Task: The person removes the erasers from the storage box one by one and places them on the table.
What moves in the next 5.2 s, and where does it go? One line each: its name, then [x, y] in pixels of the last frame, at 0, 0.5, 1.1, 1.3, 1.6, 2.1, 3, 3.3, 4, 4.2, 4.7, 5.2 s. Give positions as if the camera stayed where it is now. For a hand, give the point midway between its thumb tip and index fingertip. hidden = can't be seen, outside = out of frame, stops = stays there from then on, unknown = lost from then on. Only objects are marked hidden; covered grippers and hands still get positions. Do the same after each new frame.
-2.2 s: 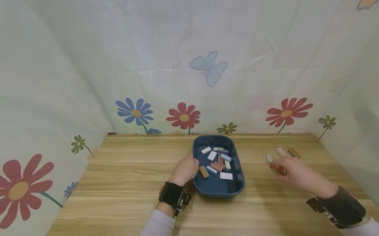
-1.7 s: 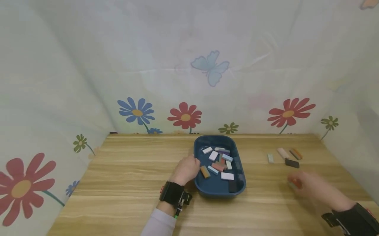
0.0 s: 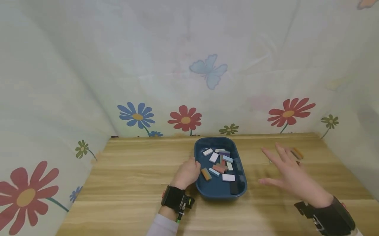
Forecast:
ochre yellow eraser: [206, 174] [206, 174] [206, 174] hidden hidden hidden [227, 152] [248, 138] [264, 145] [264, 146] hidden hidden
right hand: [260, 162] [238, 161] [211, 176] [211, 178] [209, 176] [209, 179] [229, 155] [252, 143] [266, 149] [266, 149] [261, 139] [245, 139]

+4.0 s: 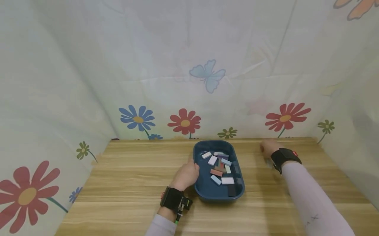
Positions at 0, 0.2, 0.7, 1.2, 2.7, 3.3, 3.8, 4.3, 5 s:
square black eraser: [232, 190] [232, 190] [232, 190] [232, 190] hidden hidden hidden hidden [223, 187]
right hand: [264, 152] [264, 153] [259, 142] [243, 142] [227, 186] [228, 186] [226, 186] stops

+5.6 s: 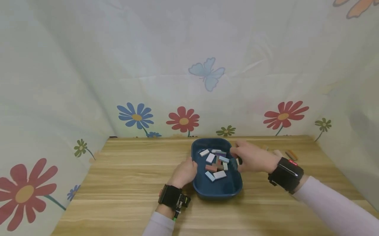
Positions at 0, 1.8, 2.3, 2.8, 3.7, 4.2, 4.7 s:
square black eraser: [236, 162] [313, 177] stops
right hand: [238, 163] [307, 173] [298, 156] [257, 142] [218, 176] [215, 170] [214, 172]

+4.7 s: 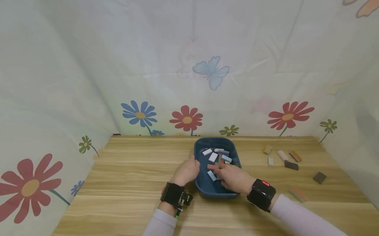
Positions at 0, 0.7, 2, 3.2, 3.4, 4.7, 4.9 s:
large white eraser: hidden hidden [258, 157] [285, 172] [285, 172] [289, 174] [289, 174]
right hand: [217, 171] [221, 178] [254, 159] [283, 172] [283, 172] [228, 156] [216, 162]

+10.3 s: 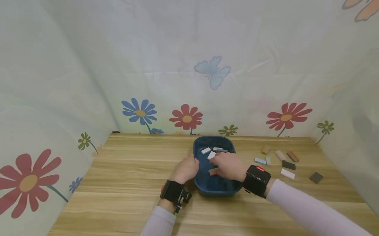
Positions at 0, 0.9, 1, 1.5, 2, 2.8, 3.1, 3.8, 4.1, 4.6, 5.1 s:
reddish brown eraser: [213, 172] hidden hidden hidden hidden [242, 148] [247, 152] [263, 174] [263, 176] [266, 178] [266, 178]
right hand: [214, 168] [215, 174] [215, 174] [214, 176] [216, 175] [243, 153] [248, 157] [263, 172] [260, 170] [250, 150] [242, 151]

